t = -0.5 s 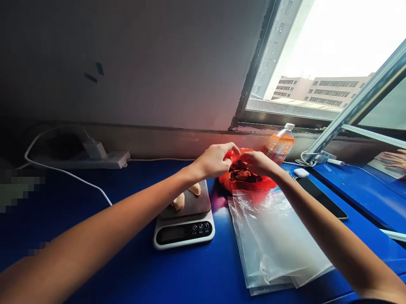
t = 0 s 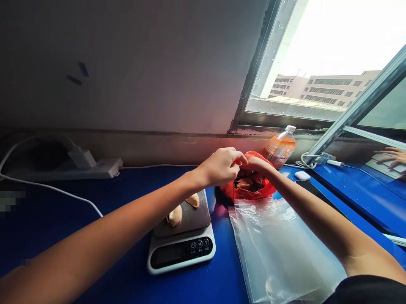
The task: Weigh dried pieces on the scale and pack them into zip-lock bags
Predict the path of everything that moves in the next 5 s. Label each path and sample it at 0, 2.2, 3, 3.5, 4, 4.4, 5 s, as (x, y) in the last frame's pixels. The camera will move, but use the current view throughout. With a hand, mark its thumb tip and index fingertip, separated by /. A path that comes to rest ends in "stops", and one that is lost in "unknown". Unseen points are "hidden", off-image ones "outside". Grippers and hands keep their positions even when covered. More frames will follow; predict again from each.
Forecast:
red plastic bag of dried pieces: (250, 182) (248, 187) (252, 186) (248, 184) (251, 187) (251, 187) (249, 192)
left hand: (234, 166)/(249, 167) (266, 276)/(283, 271) (254, 179)/(251, 174) (254, 179)/(251, 176) (249, 181)/(243, 177) (242, 172)/(240, 169) (238, 182)/(239, 180)

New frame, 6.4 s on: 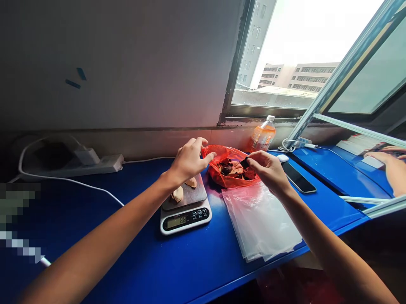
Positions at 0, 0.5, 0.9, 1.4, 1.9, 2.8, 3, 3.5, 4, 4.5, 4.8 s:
red plastic bag of dried pieces: (231, 169) (228, 166) (236, 161) (236, 169) (235, 168) (239, 170) (240, 171) (240, 164) (241, 170) stops
small dark dried piece: (245, 163) (233, 165) hidden hidden hidden hidden hidden hidden hidden hidden hidden
dark dried slice: hidden hidden hidden hidden hidden hidden hidden hidden hidden (240, 153) (228, 166)
left hand: (213, 157)/(208, 148) (209, 150)/(210, 145) (216, 150)/(218, 143) (222, 157)/(226, 153) (216, 158)/(221, 157) (215, 160)/(224, 159) (218, 159)/(226, 157) (222, 157)/(232, 154) (223, 156)/(231, 154) (224, 162)/(225, 157) (215, 171)/(214, 173)
right hand: (244, 162)/(244, 162) (235, 165)/(232, 165) (222, 175)/(224, 177) (227, 168)/(226, 170) (229, 165)/(227, 168) (227, 165)/(231, 171) (234, 167)/(239, 172) unknown

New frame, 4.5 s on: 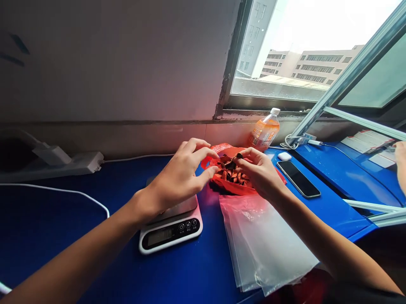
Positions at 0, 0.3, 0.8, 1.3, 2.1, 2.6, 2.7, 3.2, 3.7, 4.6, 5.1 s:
clear zip-lock bag: (268, 239) (268, 239) (268, 239) (268, 239) (268, 239) (268, 239) (268, 239) (274, 240) outside outside outside
dark dried slice: (239, 157) (222, 181) (215, 210) (217, 200) (239, 167) hidden hidden hidden hidden hidden hidden
small brown dried fragment: hidden (212, 184) (177, 190) (177, 206) stops
left hand: (218, 170)/(221, 162) (206, 184)/(205, 185) (179, 197)/(178, 193) (138, 204)/(145, 201) (123, 215)/(130, 217) (130, 220)/(135, 220) (129, 221)/(136, 219) (127, 225)/(135, 225) (118, 231)/(126, 219) (141, 245)/(138, 243) (143, 250)/(146, 249)
right hand: (233, 161)/(236, 160) (217, 190)/(225, 183) (214, 213)/(219, 209) (219, 201)/(219, 196) (241, 166)/(238, 164) (255, 192)/(249, 188) (259, 205)/(253, 201) (258, 206)/(251, 203) (170, 240)/(158, 238) (168, 252)/(156, 243) (167, 255)/(155, 245)

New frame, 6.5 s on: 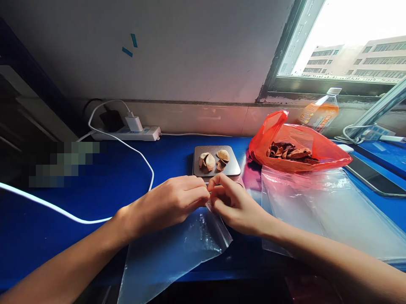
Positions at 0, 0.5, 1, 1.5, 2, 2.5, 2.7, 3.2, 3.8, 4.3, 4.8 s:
clear zip-lock bag: (173, 249) (173, 236) (165, 237) (148, 191) (139, 193) (149, 190) (140, 196) (143, 191) (147, 195) (138, 207) (164, 200)
large round tan dried piece: (207, 162) (207, 162) (207, 162) (207, 162) (207, 156) (190, 136) (172, 146) (157, 180) (158, 189) (153, 197) (169, 201)
tan wedge-shaped dried piece: (223, 155) (223, 155) (223, 155) (223, 155) (223, 155) (223, 155) (223, 155) (223, 155) (207, 139) (166, 195) (181, 207)
left hand: (204, 199)/(205, 206) (199, 196)/(204, 202) (205, 239)/(219, 188) (191, 195)/(183, 136) (185, 184)/(177, 134) (187, 177)/(173, 132) (189, 178)/(177, 133) (177, 160)/(167, 131) (178, 163)/(162, 145) (162, 149)/(157, 147) (154, 140)/(156, 135)
right hand: (207, 206)/(212, 197) (211, 206)/(208, 206) (197, 247)/(198, 195) (202, 166)/(207, 139) (196, 161)/(207, 157) (172, 135)/(187, 136) (152, 151)/(174, 151) (214, 149)/(216, 145) (209, 146)/(209, 141) (179, 176)/(189, 172) (204, 165)/(204, 164)

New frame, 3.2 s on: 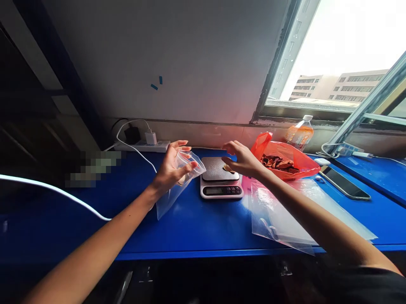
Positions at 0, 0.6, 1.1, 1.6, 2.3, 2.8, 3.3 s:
clear zip-lock bag: (178, 182) (183, 183) (181, 188) (195, 185) (200, 192) (197, 208) (194, 205)
large round tan dried piece: (180, 178) (183, 184) (180, 189) (191, 192) (198, 202) (196, 218) (195, 212)
tan wedge-shaped dried piece: (228, 169) (216, 150) (189, 188) (199, 197) (207, 211) (205, 229) (203, 223)
left hand: (196, 164)/(187, 144) (198, 166)/(184, 154) (186, 156)/(180, 155) (182, 150)/(181, 147) (191, 160)/(189, 161) (199, 168)/(195, 170) (195, 164)/(194, 167)
right hand: (220, 158)/(220, 155) (217, 156)/(217, 152) (200, 173)/(205, 172) (215, 167)/(215, 167) (226, 171)/(220, 158) (199, 173)/(192, 160) (199, 169)/(191, 156)

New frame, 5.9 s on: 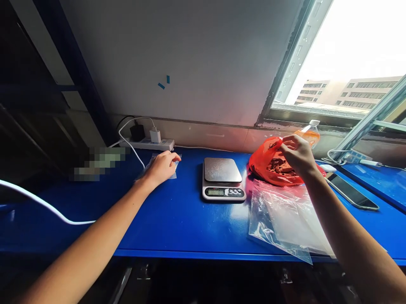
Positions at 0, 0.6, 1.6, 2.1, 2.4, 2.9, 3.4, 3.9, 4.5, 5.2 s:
red plastic bag of dried pieces: (277, 165) (272, 165) (272, 165) (275, 163) (277, 163) (289, 164) stops
tan dried chunk with dark rind: (280, 142) (276, 150) (225, 169) stops
large dark dried piece: hidden hidden hidden hidden hidden (308, 126) (267, 138) (247, 154) (246, 159) (246, 160)
left hand: (172, 163)/(181, 162) (173, 165)/(183, 161) (179, 161)/(188, 157) (180, 164)/(187, 161) (180, 166)/(187, 163) (182, 166)/(188, 165) (183, 167)/(188, 166) stops
right hand: (277, 143)/(278, 142) (271, 152)/(269, 148) (287, 163)/(282, 162) unknown

